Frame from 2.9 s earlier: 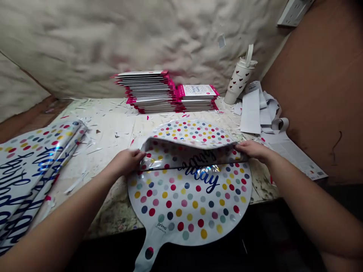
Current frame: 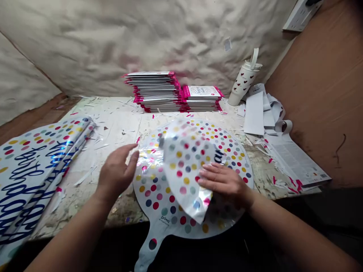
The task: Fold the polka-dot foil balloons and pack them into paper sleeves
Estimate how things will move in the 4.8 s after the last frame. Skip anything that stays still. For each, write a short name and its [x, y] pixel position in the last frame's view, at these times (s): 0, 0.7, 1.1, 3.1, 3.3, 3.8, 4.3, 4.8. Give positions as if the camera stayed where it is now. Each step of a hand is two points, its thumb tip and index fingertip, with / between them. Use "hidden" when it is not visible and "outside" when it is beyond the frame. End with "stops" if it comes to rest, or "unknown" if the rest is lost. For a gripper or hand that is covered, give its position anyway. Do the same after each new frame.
polka-dot happy birthday foil balloon: [190, 165] [192, 180] [192, 179] [190, 163] [190, 167] [192, 159] [192, 186] [186, 174]
left hand: [139, 155]/[139, 146] [166, 148]/[168, 137] [163, 147]/[159, 155] unknown
right hand: [211, 182]/[201, 179] [212, 192]/[203, 190] [214, 191]/[203, 189] [206, 178]/[195, 171] [208, 182]/[196, 180] [215, 191]/[201, 186] [220, 190]/[209, 186] [213, 161]/[220, 172]

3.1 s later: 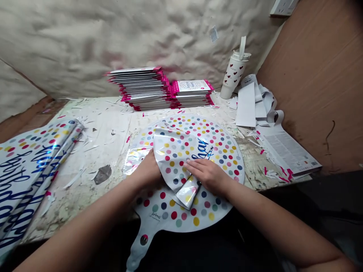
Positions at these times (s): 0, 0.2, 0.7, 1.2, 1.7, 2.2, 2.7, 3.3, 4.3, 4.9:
polka-dot happy birthday foil balloon: [179, 160] [180, 163] [181, 156] [182, 182] [177, 171] [174, 170] [175, 170] [190, 197] [179, 169] [178, 170]
right hand: [196, 173]/[184, 167] [198, 178]/[186, 176] [205, 186]/[191, 181] [210, 185]/[199, 182] [202, 156]/[210, 166] [201, 158]/[202, 157] [206, 182]/[199, 176] [204, 196]/[191, 194] [181, 174]/[178, 158] [311, 185]/[305, 166]

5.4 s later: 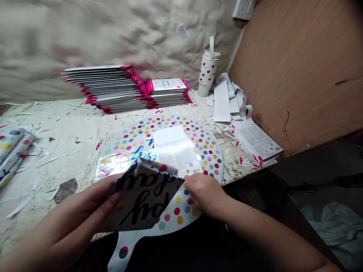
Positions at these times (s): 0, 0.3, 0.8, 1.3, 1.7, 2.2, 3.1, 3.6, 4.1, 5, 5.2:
polka-dot happy birthday foil balloon: [145, 198] [162, 212] [207, 150] [188, 149] [195, 153] [194, 156] [175, 146] [161, 139] [155, 150] [168, 163] [166, 161]
white and pink printed paper sleeve: [177, 151] [136, 153] [157, 178] [161, 209] [167, 207] [163, 205] [163, 200] [154, 142] [146, 143] [154, 157] [155, 151]
left hand: [120, 194]/[130, 176] [148, 206]/[165, 196] [168, 179]/[171, 178] [170, 192]/[171, 195] [189, 184]/[179, 172] [172, 179]/[176, 179] [167, 173]/[173, 171] unknown
right hand: [186, 191]/[178, 184] [178, 210]/[165, 168] [209, 147]/[210, 143] [191, 146]/[193, 143] [199, 150]/[201, 149] [194, 156]/[195, 153] [177, 164]/[178, 165] [175, 153]/[174, 138] [173, 154]/[173, 135] [203, 141]/[187, 139] [176, 182]/[180, 142]

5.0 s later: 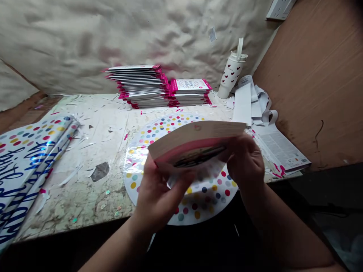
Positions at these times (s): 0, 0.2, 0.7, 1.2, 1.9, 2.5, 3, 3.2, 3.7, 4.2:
white and pink printed paper sleeve: [196, 150] [194, 145] [207, 187] [206, 188] [193, 173] [186, 168] [190, 162] [187, 159] [193, 168] [197, 165]
left hand: [187, 173]/[169, 146] [193, 171]/[176, 138] [183, 165]/[180, 174] [189, 176]/[187, 186] [174, 169]/[173, 176] [169, 195]/[181, 188] [186, 192]/[185, 195] [186, 183]/[185, 180] [181, 189]/[182, 193] [186, 181]/[188, 190]
right hand: [236, 140]/[217, 138] [206, 176]/[210, 139] [208, 137]/[204, 146] [193, 167]/[191, 171] [240, 168]/[236, 172] [203, 183]/[191, 179] [201, 187]/[203, 192] [200, 180]/[196, 173] [208, 203]/[195, 195] [193, 188]/[184, 180]

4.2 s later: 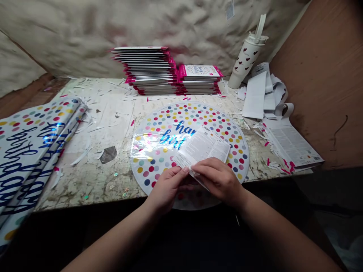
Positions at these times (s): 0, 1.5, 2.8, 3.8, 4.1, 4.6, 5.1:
polka-dot happy birthday foil balloon: [189, 147] [189, 147] [189, 151] [186, 147] [186, 146] [190, 132] [189, 128]
white and pink printed paper sleeve: [202, 155] [199, 70] stops
left hand: [192, 168]/[194, 177] [173, 78]/[177, 77] [150, 186]/[157, 167] [142, 167]/[160, 162] [147, 175]/[160, 169] [146, 132]/[142, 136] [165, 159]/[163, 143]
right hand: [199, 175]/[191, 167] [220, 190]/[207, 185] [203, 162]/[202, 167] [235, 160]/[223, 145] [238, 165]/[234, 143] [234, 132]/[239, 140] [224, 122]/[233, 122]

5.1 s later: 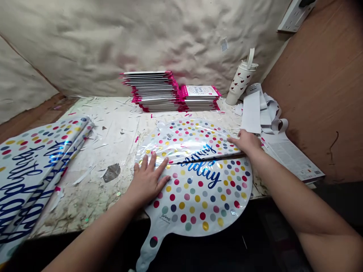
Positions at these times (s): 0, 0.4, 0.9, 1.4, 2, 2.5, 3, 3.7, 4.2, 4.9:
polka-dot happy birthday foil balloon: [192, 144] [191, 144] [188, 144] [170, 146] [168, 144] [220, 106] [189, 177] [189, 174] stops
left hand: [169, 176]/[167, 159] [169, 175]/[169, 158] [206, 180]/[198, 158] unknown
right hand: [225, 137]/[233, 137] [215, 171]/[220, 154] [218, 145]/[233, 136] [150, 175]/[148, 159] [156, 164]/[153, 160] [230, 135]/[226, 123] [211, 191]/[198, 188] [222, 155]/[221, 150] [230, 170]/[222, 165] [220, 185]/[222, 161]

